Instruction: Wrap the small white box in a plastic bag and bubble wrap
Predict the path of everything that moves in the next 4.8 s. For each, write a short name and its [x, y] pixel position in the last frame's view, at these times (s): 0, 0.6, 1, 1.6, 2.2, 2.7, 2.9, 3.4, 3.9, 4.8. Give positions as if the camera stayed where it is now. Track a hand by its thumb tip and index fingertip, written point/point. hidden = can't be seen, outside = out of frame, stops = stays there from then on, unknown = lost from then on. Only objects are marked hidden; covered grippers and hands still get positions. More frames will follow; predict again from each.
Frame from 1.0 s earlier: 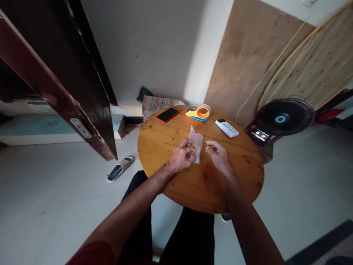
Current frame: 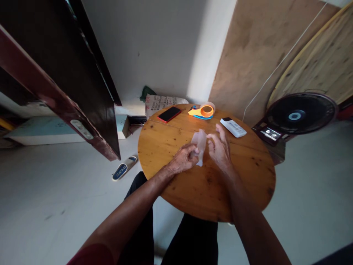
sheet of pinkish bubble wrap: [199, 145] [198, 145] [199, 145] [199, 143] [200, 141] [199, 142] [200, 142] [197, 148] [197, 153] [199, 158]
left hand: [195, 157]/[198, 154] [195, 159]/[199, 155] [195, 159]/[200, 154] [195, 160]/[200, 156] [196, 160]/[200, 155] [196, 158]/[199, 154] [195, 158]/[197, 152] [195, 156]/[192, 146] [195, 157]/[195, 148] [197, 160]/[198, 153]
right hand: [210, 142]/[206, 139] [203, 145]/[199, 145] [203, 141]/[203, 140] [200, 140]/[201, 141] [201, 138]/[203, 139] [201, 140]/[201, 138] [202, 142]/[202, 140] [201, 149]/[202, 148] [201, 154]/[201, 155] [202, 159]/[202, 156]

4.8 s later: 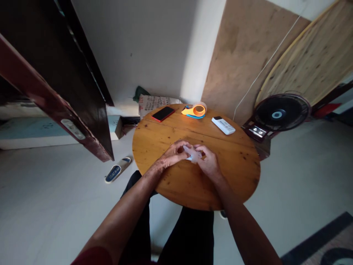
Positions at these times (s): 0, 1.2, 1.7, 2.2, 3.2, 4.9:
dark red wooden door with glass panel: [47, 82] [47, 82] [47, 82] [47, 82] [3, 32] [64, 42]
left hand: [190, 155]/[191, 149] [194, 149]/[192, 149] [194, 153]/[195, 147] [193, 148]/[196, 148] [98, 109]/[45, 97] [129, 120]/[100, 99]
right hand: [195, 155]/[195, 152] [194, 153]/[192, 149] [197, 151]/[192, 149] [194, 153]/[191, 145] [193, 154]/[192, 145] [193, 155]/[195, 144]

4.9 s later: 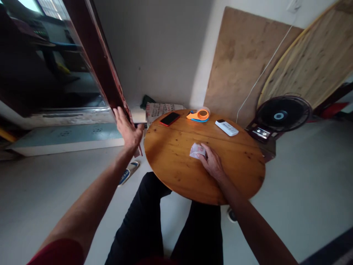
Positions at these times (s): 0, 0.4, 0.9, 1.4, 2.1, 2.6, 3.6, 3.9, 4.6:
left hand: [143, 125]/[121, 107] [198, 154]/[199, 145] stops

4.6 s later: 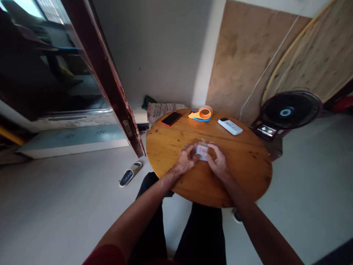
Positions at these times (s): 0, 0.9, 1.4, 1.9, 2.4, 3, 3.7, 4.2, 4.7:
sheet of pinkish bubble wrap: [202, 152] [203, 151] [202, 151] [202, 150] [205, 145] stops
left hand: [198, 156]/[199, 146] [199, 156]/[199, 146] [199, 156]/[198, 145] [200, 158]/[200, 144] [203, 161]/[198, 142] [202, 158]/[201, 146] [191, 149]/[190, 150] [188, 147]/[186, 142] [190, 152]/[191, 148]
right hand: [206, 153]/[207, 146] [206, 141]/[206, 143] [207, 139]/[205, 141] [205, 141]/[203, 143] [215, 133]/[214, 133] [210, 137]/[214, 129] [212, 143]/[209, 140] [219, 141]/[217, 138] [219, 141]/[217, 140]

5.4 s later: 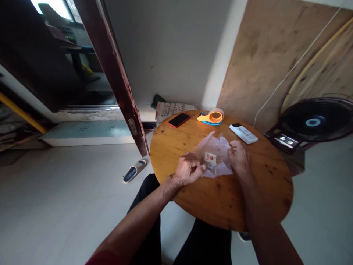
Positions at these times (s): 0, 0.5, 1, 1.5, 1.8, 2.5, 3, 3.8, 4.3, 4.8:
sheet of pinkish bubble wrap: [213, 155] [210, 155] [210, 157] [204, 160] [204, 159] [205, 158] [203, 157] [206, 161] [208, 161] [210, 163]
small white box with red print: [210, 159] [210, 159] [210, 159] [210, 159] [210, 158] [239, 151] stops
left hand: [205, 167]/[197, 174] [204, 168]/[205, 168] [207, 172]/[205, 161] [206, 185]/[205, 150] [207, 187]/[205, 150] [207, 187]/[208, 154] [210, 188]/[209, 157] [206, 169]/[205, 159] [211, 159]/[206, 146] [211, 153]/[205, 136]
right hand: [229, 150]/[229, 143] [229, 153]/[226, 147] [229, 152]/[225, 145] [212, 155]/[210, 149] [209, 162]/[208, 147] [236, 152]/[243, 149] [204, 160]/[200, 154] [221, 153]/[222, 152] [220, 153]/[220, 151] [217, 152]/[217, 147]

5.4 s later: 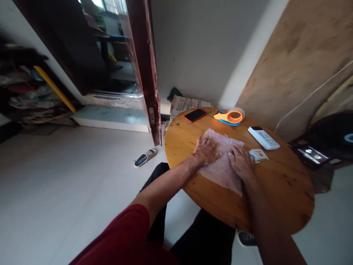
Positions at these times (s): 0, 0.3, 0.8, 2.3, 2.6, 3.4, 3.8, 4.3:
sheet of pinkish bubble wrap: [222, 160] [221, 159] [218, 157] [215, 152] [218, 154] stops
left hand: [224, 154]/[219, 143] [222, 152]/[219, 140] [229, 173]/[227, 152] [232, 178]/[233, 154] [225, 158]/[220, 143] [218, 152]/[212, 143] [226, 165]/[224, 150] [227, 172]/[225, 152]
right hand: [231, 152]/[232, 147] [232, 152]/[233, 147] [233, 153]/[233, 146] [222, 151]/[219, 146] [227, 149]/[226, 146] [228, 152]/[232, 147] [235, 157]/[235, 147] unknown

